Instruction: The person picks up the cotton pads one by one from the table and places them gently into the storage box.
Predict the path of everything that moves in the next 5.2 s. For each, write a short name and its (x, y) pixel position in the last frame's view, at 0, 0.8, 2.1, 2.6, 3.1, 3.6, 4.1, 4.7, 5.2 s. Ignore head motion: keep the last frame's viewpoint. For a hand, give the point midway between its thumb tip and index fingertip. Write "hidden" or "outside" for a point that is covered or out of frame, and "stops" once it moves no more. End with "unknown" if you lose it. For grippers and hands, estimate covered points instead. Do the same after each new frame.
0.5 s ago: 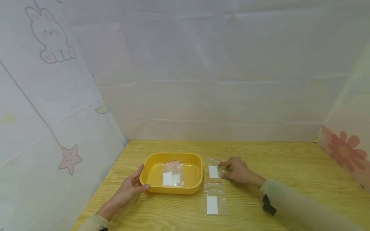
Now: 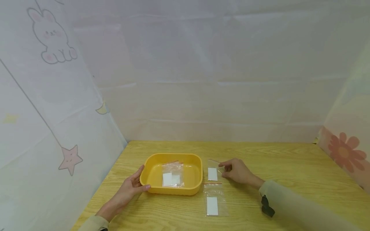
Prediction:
cotton pad in clear zip bag: (213, 171) (216, 168) (188, 159) (172, 168) (168, 176) stops
cotton pad in clear zip bag: (213, 201) (213, 201) (213, 201) (213, 201) (213, 201) (213, 201) (213, 201) (214, 201) (225, 188)
right hand: (224, 172) (225, 162) (195, 152) (177, 162) (174, 167) (183, 167) (207, 176) (221, 202) (233, 191)

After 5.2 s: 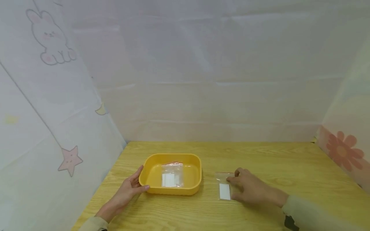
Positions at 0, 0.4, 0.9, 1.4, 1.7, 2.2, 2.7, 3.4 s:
cotton pad in clear zip bag: (225, 187) (226, 183) (226, 182) (226, 180) (226, 179) (225, 180) (227, 181) (220, 167)
right hand: (233, 190) (234, 185) (235, 183) (235, 183) (235, 183) (235, 180) (233, 179) (226, 165)

